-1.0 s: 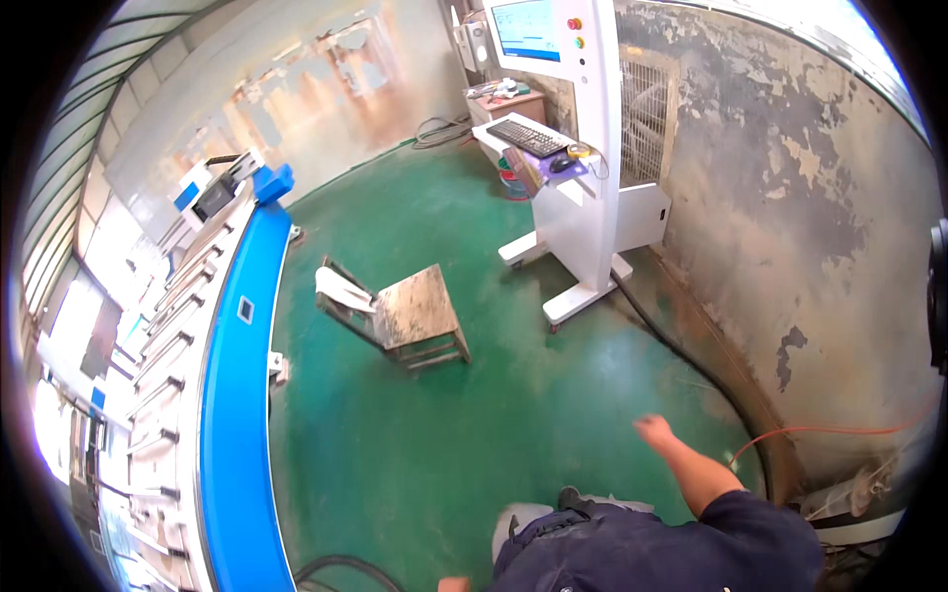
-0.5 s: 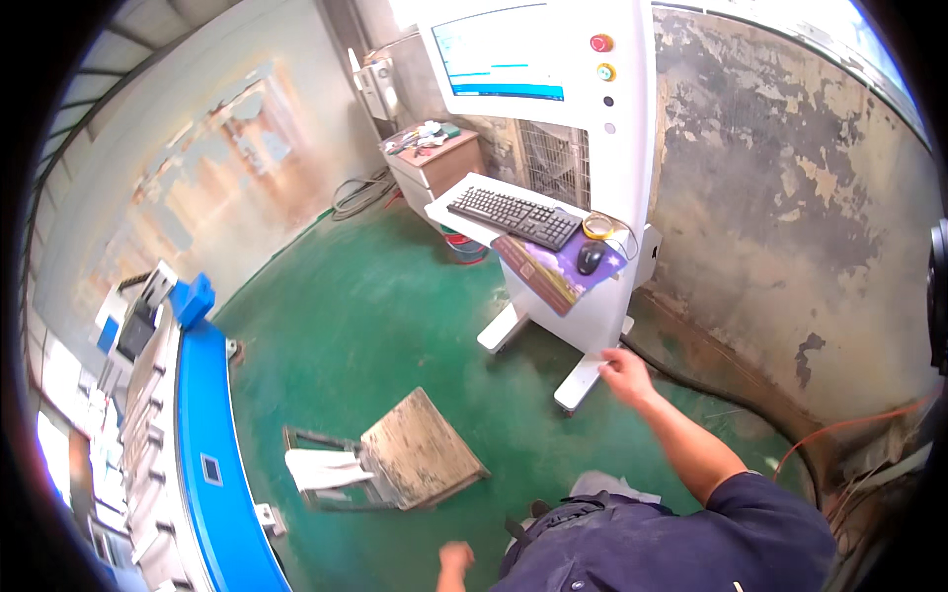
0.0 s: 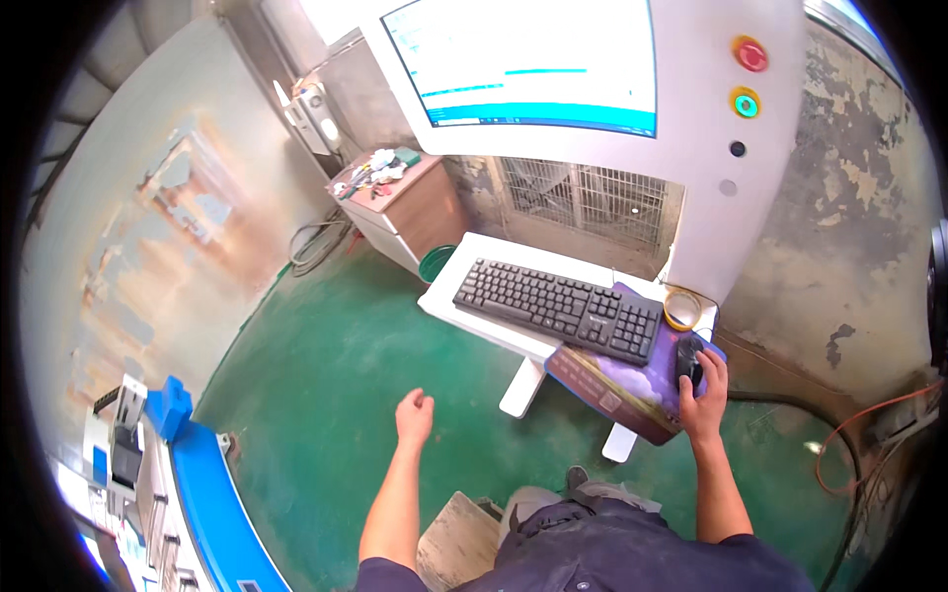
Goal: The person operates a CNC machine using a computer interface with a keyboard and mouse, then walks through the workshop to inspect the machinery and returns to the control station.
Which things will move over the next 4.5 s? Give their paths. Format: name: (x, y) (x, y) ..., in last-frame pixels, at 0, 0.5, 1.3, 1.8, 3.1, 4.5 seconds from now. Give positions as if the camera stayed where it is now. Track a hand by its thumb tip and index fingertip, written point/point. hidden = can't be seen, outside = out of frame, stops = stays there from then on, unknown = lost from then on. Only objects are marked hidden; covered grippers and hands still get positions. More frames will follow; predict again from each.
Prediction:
left hand: (428, 394)/(419, 386) (468, 288)/(459, 283) (464, 281)/(460, 279) (443, 312)/(446, 309) (384, 580)/(399, 589) (303, 499)/(312, 498)
right hand: (687, 377)/(701, 353) (693, 377)/(713, 357) (694, 374)/(711, 351) (627, 346)/(654, 324) (267, 544)/(267, 545) (259, 568)/(256, 570)

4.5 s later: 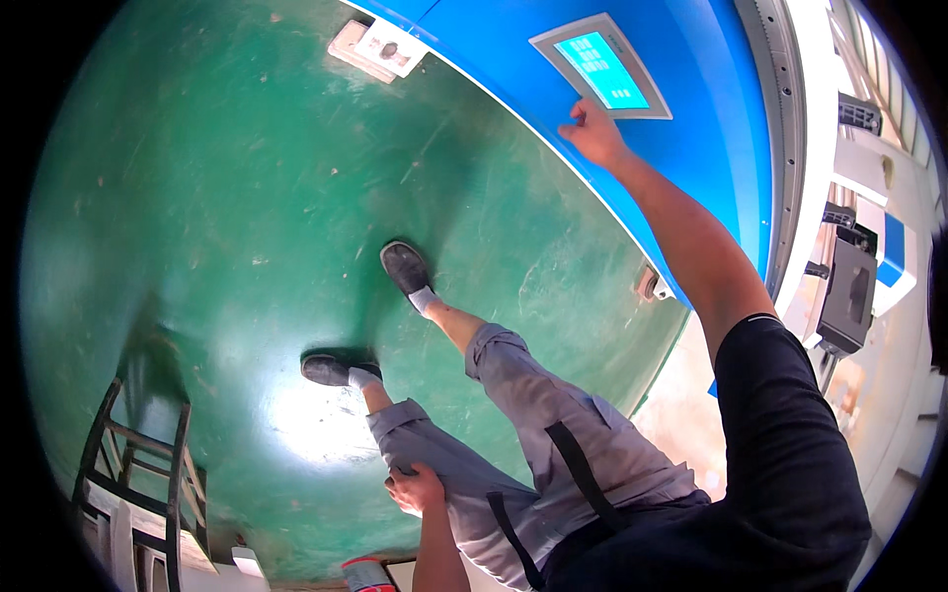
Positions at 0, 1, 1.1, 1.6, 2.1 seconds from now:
right hand: (560, 125)/(572, 112) (531, 84)/(549, 70) (531, 81)/(549, 66) (540, 95)/(558, 79) (554, 90)/(570, 73)

